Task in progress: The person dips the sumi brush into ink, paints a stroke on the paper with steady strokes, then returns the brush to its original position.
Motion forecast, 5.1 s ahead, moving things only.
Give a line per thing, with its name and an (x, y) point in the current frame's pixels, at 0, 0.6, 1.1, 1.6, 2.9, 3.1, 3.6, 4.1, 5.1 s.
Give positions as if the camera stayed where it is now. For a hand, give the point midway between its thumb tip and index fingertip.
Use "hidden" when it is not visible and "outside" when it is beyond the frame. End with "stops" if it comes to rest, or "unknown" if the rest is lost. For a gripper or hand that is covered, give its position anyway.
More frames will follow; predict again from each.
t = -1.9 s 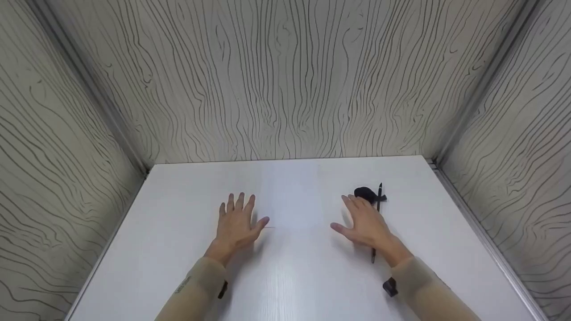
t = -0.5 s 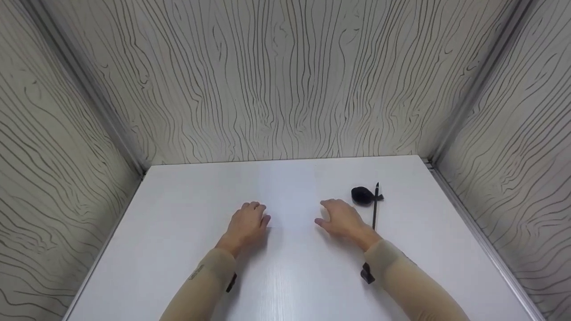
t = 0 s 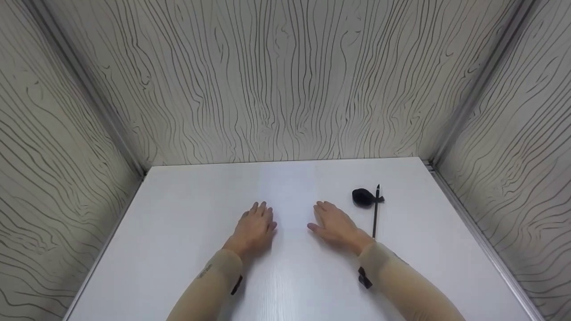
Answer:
white paper sheet: (289, 195) (289, 196) (289, 198) (290, 200) (292, 210) (293, 210) (293, 213) (295, 218) (295, 224)
left hand: (280, 222) (283, 226) (284, 230) (286, 234) unknown
right hand: (320, 222) (313, 226) (313, 228) (314, 232) (319, 247) (320, 248) (321, 254) (323, 260) (329, 254)

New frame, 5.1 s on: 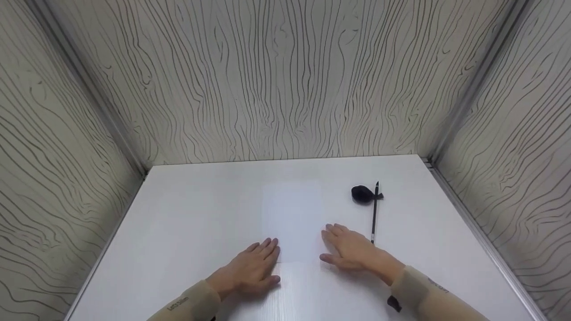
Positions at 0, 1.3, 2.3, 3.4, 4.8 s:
dark sumi brush: (375, 216) (375, 216) (374, 217) (369, 210) (392, 166)
right hand: (328, 250) (381, 230) (379, 232) (376, 219) (397, 169)

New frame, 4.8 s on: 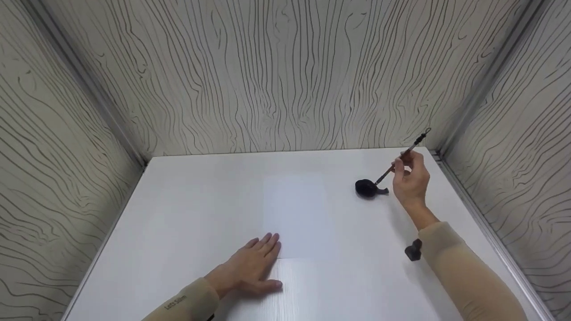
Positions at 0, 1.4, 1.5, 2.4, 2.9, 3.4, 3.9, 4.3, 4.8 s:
dark sumi brush: (399, 161) (395, 167) (395, 165) (377, 171) (374, 172) (390, 162) (400, 164) (398, 166) (394, 162)
right hand: (405, 164) (401, 172) (400, 172) (382, 175) (378, 177) (394, 168) (404, 170) (404, 172) (401, 168)

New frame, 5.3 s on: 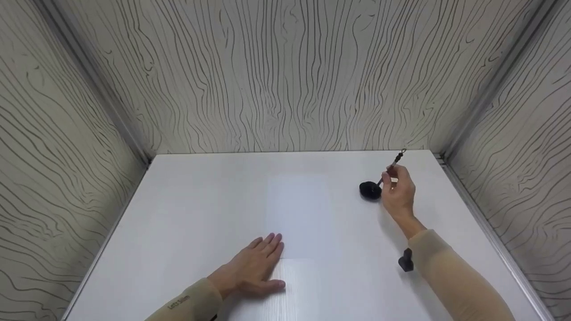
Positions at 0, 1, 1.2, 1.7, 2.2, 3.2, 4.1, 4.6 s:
dark sumi brush: (389, 171) (415, 172) (418, 172) (422, 174) (428, 172) (423, 173) (429, 167) (420, 170)
right hand: (393, 178) (424, 176) (427, 175) (430, 177) (437, 174) (431, 175) (437, 169) (429, 172)

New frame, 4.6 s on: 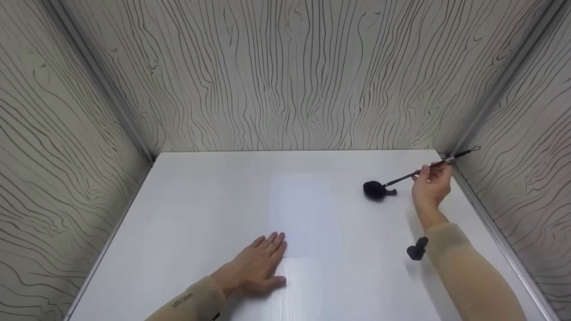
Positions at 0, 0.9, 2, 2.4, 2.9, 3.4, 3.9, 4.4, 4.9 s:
dark sumi brush: (426, 169) (433, 167) (434, 179) (435, 177) (437, 169) (421, 160) (407, 156) (392, 157) (373, 158)
right hand: (434, 172) (443, 170) (440, 182) (441, 181) (443, 172) (426, 163) (410, 160) (397, 159) (378, 160)

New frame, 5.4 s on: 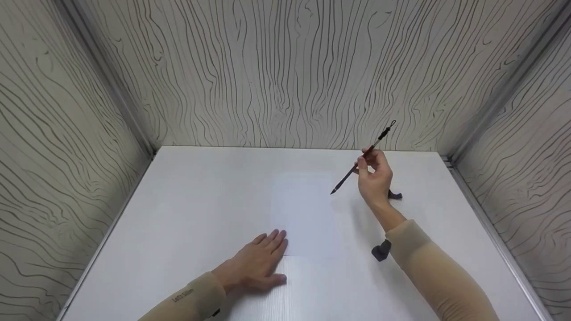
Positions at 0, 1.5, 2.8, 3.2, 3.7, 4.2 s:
dark sumi brush: (360, 160) (318, 167) (311, 171) (311, 171) (316, 172) (322, 171)
right hand: (366, 163) (324, 171) (314, 175) (315, 176) (320, 176) (326, 176)

